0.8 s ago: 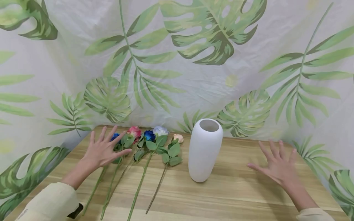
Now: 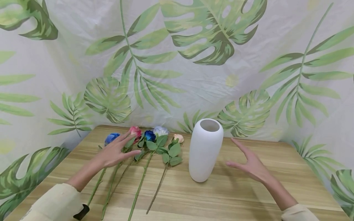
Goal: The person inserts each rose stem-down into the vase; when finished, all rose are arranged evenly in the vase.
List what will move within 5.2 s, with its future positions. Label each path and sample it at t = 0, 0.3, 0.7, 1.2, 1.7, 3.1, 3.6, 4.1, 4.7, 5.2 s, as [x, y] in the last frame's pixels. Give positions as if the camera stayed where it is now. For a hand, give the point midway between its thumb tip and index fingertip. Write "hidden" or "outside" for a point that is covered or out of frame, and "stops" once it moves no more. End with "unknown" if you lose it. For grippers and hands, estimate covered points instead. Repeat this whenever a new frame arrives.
pale lavender-white rose: [152, 153] [152, 153] [152, 153] [152, 153] [152, 153] [152, 152] [153, 151] [152, 150] [152, 151] [150, 144]
left hand: [132, 141] [135, 142] [138, 150] [136, 155] [137, 160] [140, 164] [140, 162] [140, 159] [142, 157] [142, 149]
right hand: [222, 148] [217, 147] [208, 147] [206, 143] stops

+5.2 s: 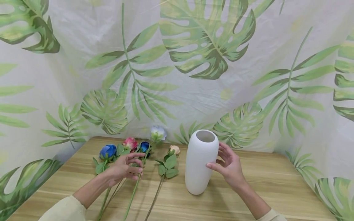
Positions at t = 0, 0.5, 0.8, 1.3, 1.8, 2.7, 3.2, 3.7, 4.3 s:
pale lavender-white rose: [147, 154] [147, 142] [146, 137] [144, 130] [140, 125] [128, 117] [128, 111] [134, 105] [146, 104]
left hand: [138, 160] [139, 150] [139, 146] [140, 135] [139, 130] [134, 121] [136, 114] [143, 110] [159, 113]

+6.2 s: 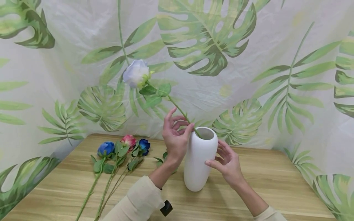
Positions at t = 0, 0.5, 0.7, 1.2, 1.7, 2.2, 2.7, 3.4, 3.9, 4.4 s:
pale lavender-white rose: [169, 97] [175, 98] [175, 99] [180, 100] [181, 101] [182, 101] [183, 102] [187, 106] [191, 116] [193, 117]
left hand: [179, 116] [180, 116] [180, 117] [182, 118] [183, 118] [183, 118] [184, 118] [188, 121] [190, 122] [190, 124]

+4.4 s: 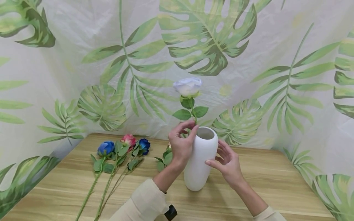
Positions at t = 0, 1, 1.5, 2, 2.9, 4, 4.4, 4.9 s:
peach rose: [164, 166] [164, 166] [164, 166] [164, 166] [164, 166] [160, 173] [156, 170] [155, 166]
left hand: [190, 123] [189, 128] [177, 135] [159, 143] [158, 163] [156, 168] [153, 163] [153, 158]

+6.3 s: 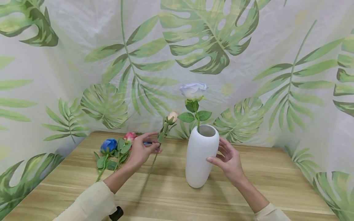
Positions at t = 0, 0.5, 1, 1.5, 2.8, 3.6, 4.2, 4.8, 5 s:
peach rose: [159, 146] [160, 139] [159, 133] [156, 125] [150, 112] [142, 105] [144, 102] [153, 101] [160, 103]
left hand: [153, 138] [153, 132] [151, 127] [147, 118] [140, 110] [133, 104] [135, 102] [147, 101] [152, 103]

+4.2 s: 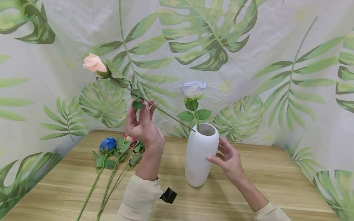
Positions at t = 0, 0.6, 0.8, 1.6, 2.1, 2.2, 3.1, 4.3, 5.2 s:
peach rose: [145, 100] [154, 99] [161, 101] [171, 106] [180, 110] [183, 111] [194, 115] [204, 121] [208, 130]
left hand: [137, 100] [148, 99] [153, 101] [164, 106] [173, 111] [175, 112] [186, 119] [194, 127] [193, 129]

